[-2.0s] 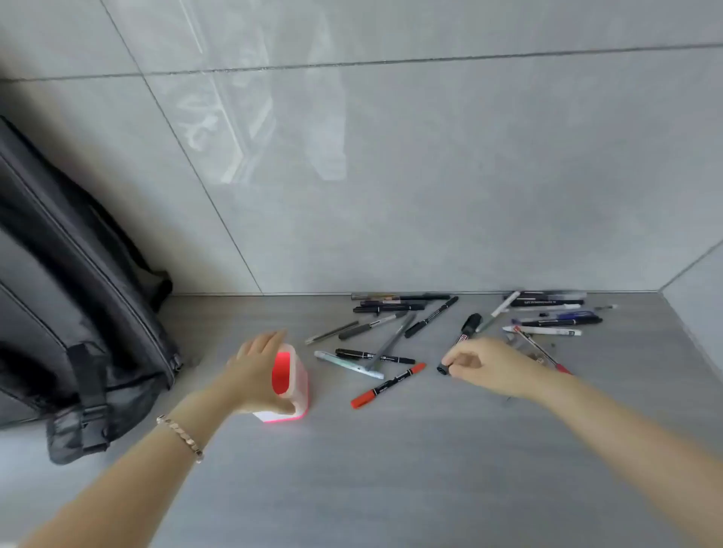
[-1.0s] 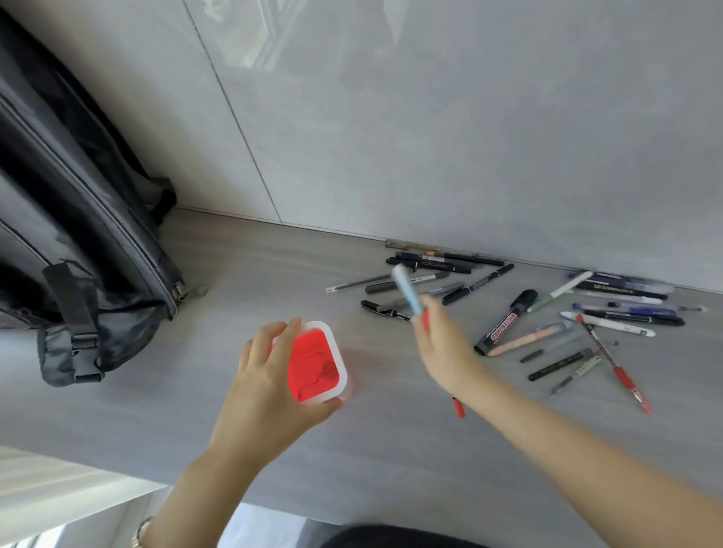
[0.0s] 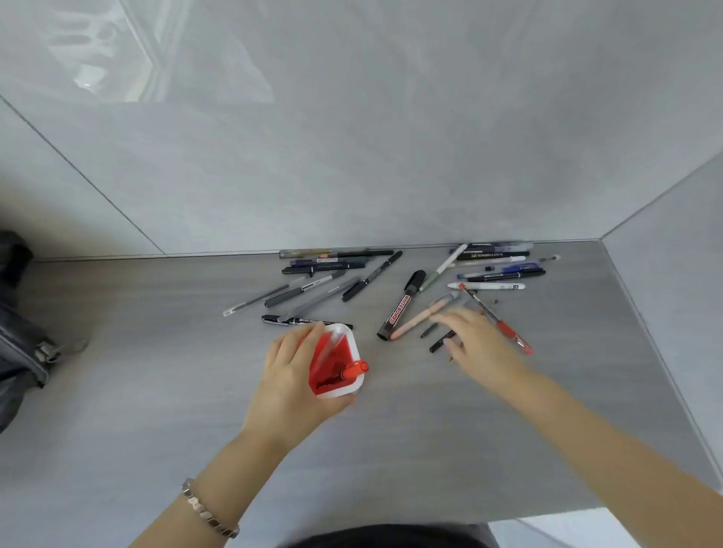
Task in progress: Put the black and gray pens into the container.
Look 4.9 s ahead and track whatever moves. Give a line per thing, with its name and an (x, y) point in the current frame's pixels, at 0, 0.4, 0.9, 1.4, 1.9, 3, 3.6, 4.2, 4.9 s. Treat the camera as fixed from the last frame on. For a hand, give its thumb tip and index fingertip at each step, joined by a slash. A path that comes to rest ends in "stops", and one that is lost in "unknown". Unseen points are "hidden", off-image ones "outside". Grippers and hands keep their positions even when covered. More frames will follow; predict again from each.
white and red pen holder: (336, 360) (337, 361) (337, 361) (330, 366) (368, 367) (355, 365) (354, 369) (385, 372) (341, 359)
black pen and clear gray pen: (447, 339) (457, 343) (440, 275) (353, 361) (364, 348) (364, 348) (364, 348) hidden hidden
red gel pen and gray pen: (488, 315) (488, 315) (488, 315) (488, 315) (488, 315) (493, 315) (485, 321) (415, 359) (400, 361)
left hand: (355, 388)/(331, 325) (355, 393)/(330, 323) (363, 392)/(329, 323) (345, 406)/(306, 322) (393, 410)/(352, 328) (374, 404)/(336, 328) (369, 412)/(335, 335) (411, 409)/(369, 330) (365, 396)/(323, 323)
right hand: (447, 336)/(427, 310) (498, 368)/(478, 348) (437, 287)/(432, 278) (355, 360)/(357, 355) (470, 331)/(463, 318) (475, 299)/(468, 313) (473, 301)/(465, 309) (397, 354)/(406, 307) (405, 294)/(456, 274)

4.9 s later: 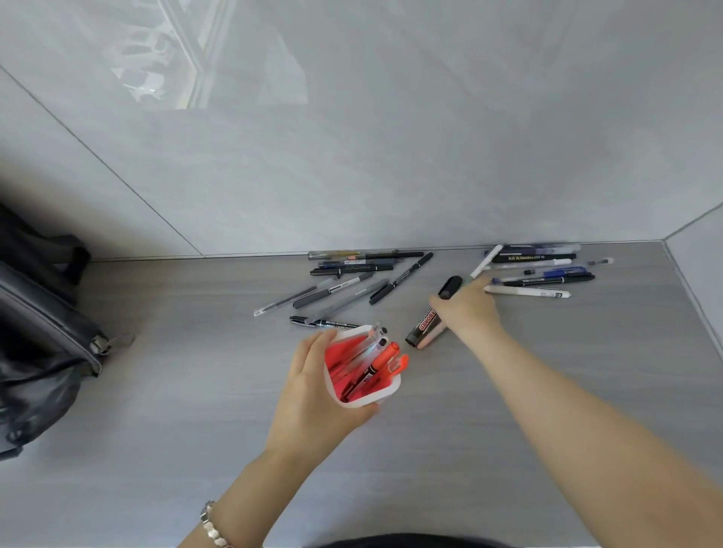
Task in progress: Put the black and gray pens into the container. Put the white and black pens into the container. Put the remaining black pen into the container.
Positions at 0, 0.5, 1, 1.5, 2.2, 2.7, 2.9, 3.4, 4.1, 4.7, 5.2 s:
white and red pen holder: (361, 367) (369, 374) (378, 382) (418, 372) (418, 341) (405, 359) (401, 363) (395, 364) stops
thick black marker and peach pen: (438, 315) (478, 379) (392, 358) (411, 375) stops
white pen and black marker: (535, 286) (535, 286) (535, 286) (535, 286) (540, 312) (479, 355) (420, 338) (424, 369) (425, 342) (411, 348) (414, 364)
left hand: (385, 406)/(344, 329) (387, 413)/(349, 333) (397, 425)/(358, 339) (429, 414)/(400, 330) (433, 384)/(399, 307) (418, 397)/(385, 323) (420, 397)/(396, 330) (413, 404)/(375, 326) (413, 403)/(374, 327) (413, 401)/(374, 322) (339, 375)/(344, 310)
right hand: (433, 298)/(489, 278) (464, 363)/(480, 357) (385, 349)/(392, 337) (440, 355)/(419, 332) (552, 325)/(558, 319) (491, 338)/(465, 349) (427, 328)/(418, 332) (429, 350)/(435, 355) (456, 294)/(443, 280) (438, 297)/(412, 303) (403, 431)/(421, 316)

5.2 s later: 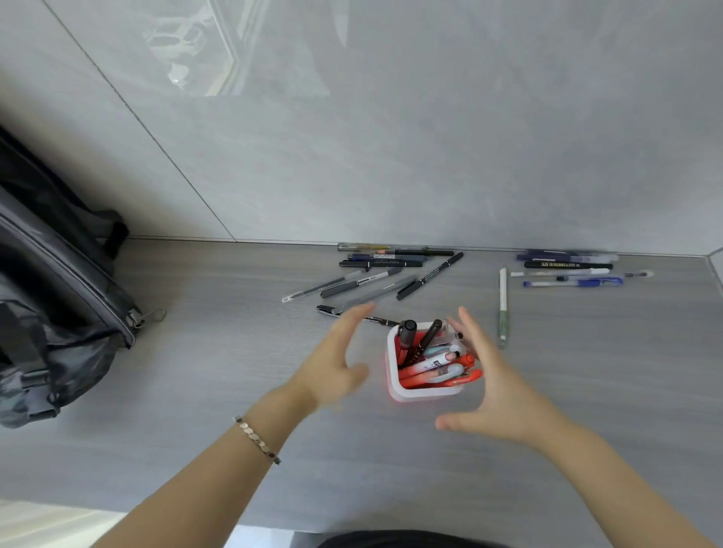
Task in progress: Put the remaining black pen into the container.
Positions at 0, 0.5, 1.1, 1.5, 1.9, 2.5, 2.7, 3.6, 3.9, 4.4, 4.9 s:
white and red pen holder: (425, 364) (445, 368) (445, 373) (448, 376) (448, 377) (459, 376) (457, 372) (437, 362) (438, 361) (445, 369) (457, 367)
gray pen and black marker: (364, 306) (359, 313) (412, 355) (399, 371) (414, 373) hidden hidden hidden hidden hidden hidden
gray gel pen and clear pen: (338, 286) (338, 286) (338, 286) (338, 286) (338, 286) (338, 286) (338, 286) (355, 307) (377, 325) (438, 335) hidden
left hand: (368, 366)/(376, 302) (347, 315)/(342, 311) (376, 342)/(368, 361) (377, 365)/(363, 372) (407, 342)/(388, 357) (445, 355)/(458, 324) (465, 346)/(479, 317) (340, 317)/(331, 311) (356, 343)/(351, 355) (442, 351)/(429, 331) (456, 325)/(464, 278)
right hand: (430, 427)/(456, 313) (437, 423)/(453, 332) (436, 422)/(452, 336) (433, 418)/(456, 335) (432, 422)/(453, 335) (429, 418)/(454, 333) (424, 413)/(448, 330) (427, 408)/(448, 333) (427, 407)/(450, 328) (427, 409)/(451, 327) (426, 404)/(455, 332)

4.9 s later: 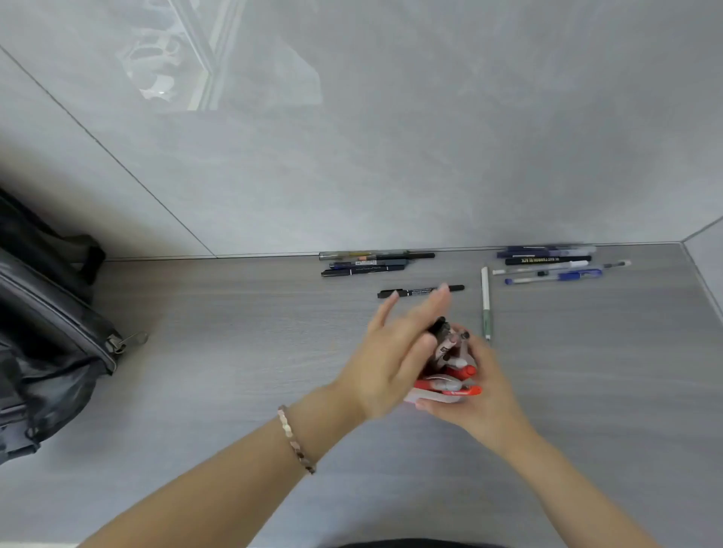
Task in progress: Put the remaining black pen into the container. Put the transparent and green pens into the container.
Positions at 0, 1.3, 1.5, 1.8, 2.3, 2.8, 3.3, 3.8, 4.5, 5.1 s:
white and red pen holder: (441, 371) (445, 350) (445, 351) (445, 356) (448, 357) (452, 355) (458, 355) (443, 352) stops
two slim black markers: (392, 280) (386, 302) (379, 306) (402, 359) (429, 339) hidden hidden hidden hidden hidden
black pen and blue-gray pen: (382, 260) (382, 260) (382, 260) (382, 260) (382, 260) (382, 260) (382, 260) (380, 258) (405, 287) (365, 342)
left hand: (432, 330)/(439, 283) (365, 315)/(364, 325) (353, 331)/(351, 341) (364, 360)/(362, 355) (440, 334)/(434, 316) (438, 312)/(443, 276) (456, 360)/(457, 317) (346, 266)/(347, 248) (379, 292)/(380, 281) (339, 344)/(314, 355)
right hand: (412, 410)/(438, 335) (431, 389)/(451, 327) (432, 389)/(450, 326) (434, 391)/(451, 347) (430, 388)/(450, 324) (425, 388)/(455, 331) (428, 382)/(454, 328) (426, 386)/(449, 336) (430, 382)/(452, 331) (427, 388)/(449, 322)

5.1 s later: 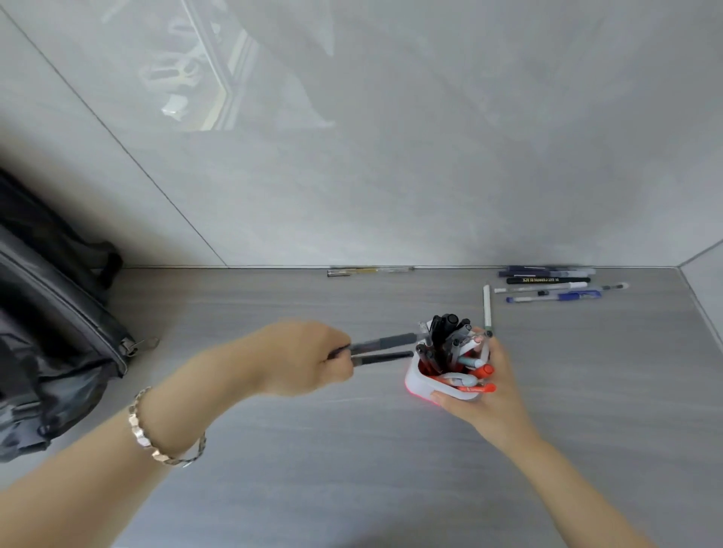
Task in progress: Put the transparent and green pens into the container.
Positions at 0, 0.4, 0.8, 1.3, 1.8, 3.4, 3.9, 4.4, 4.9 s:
black pen and blue-gray pen: (371, 351) (400, 348) (452, 352) (449, 336) hidden hidden hidden hidden hidden
transparent pen with yellow band: (371, 270) (371, 270) (371, 270) (371, 270) (371, 270) (357, 333) (382, 341) hidden hidden
left hand: (346, 353)/(323, 362) (369, 348)/(340, 359) (432, 351)/(410, 352) (455, 339)/(456, 328) (447, 346)/(450, 328) (354, 325)/(370, 337) (370, 345)/(389, 345) (458, 325)/(468, 301) (473, 405)/(479, 296)
right hand: (429, 399)/(452, 336) (424, 396)/(453, 362) (431, 394)/(451, 344) (431, 386)/(448, 359) (428, 391)/(453, 340) (424, 410)/(453, 338) (423, 403)/(455, 335) (432, 396)/(453, 355) (482, 382)/(473, 325)

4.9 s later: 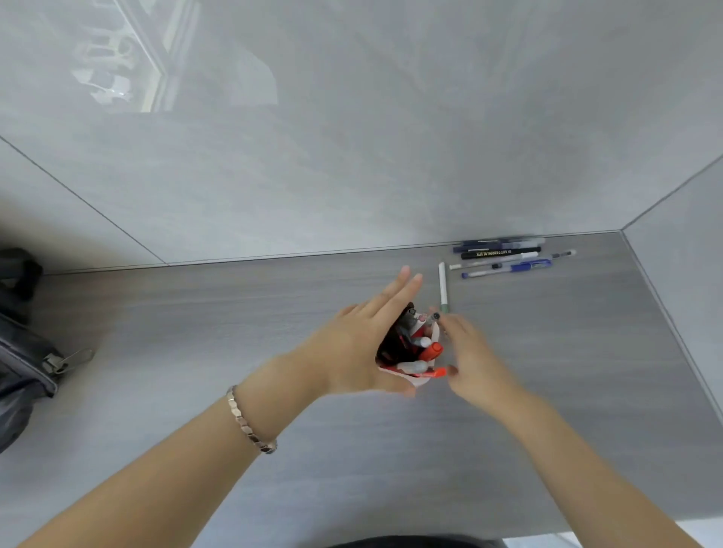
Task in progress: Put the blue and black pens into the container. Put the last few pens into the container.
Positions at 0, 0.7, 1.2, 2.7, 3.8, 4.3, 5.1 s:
white and red pen holder: (407, 350) (406, 330) (409, 325) (411, 336) (421, 323) (416, 333) (415, 337)
white and green pen: (444, 290) (512, 318) (445, 305) hidden hidden hidden hidden
blue and black gel pens: (517, 264) (517, 264) (517, 264) (517, 264) (500, 293) (512, 329) (431, 309)
left hand: (424, 388)/(423, 276) (411, 361)/(406, 288) (422, 360)/(400, 277) (423, 315)/(414, 274) (427, 311)/(434, 300) (422, 305)/(433, 305) (435, 341)/(417, 273)
right hand: (440, 361)/(428, 305) (536, 311)/(524, 314) (426, 306)/(424, 295) (422, 303)/(421, 278) (516, 301)/(523, 289) (526, 346)/(526, 350) (430, 279)/(425, 273)

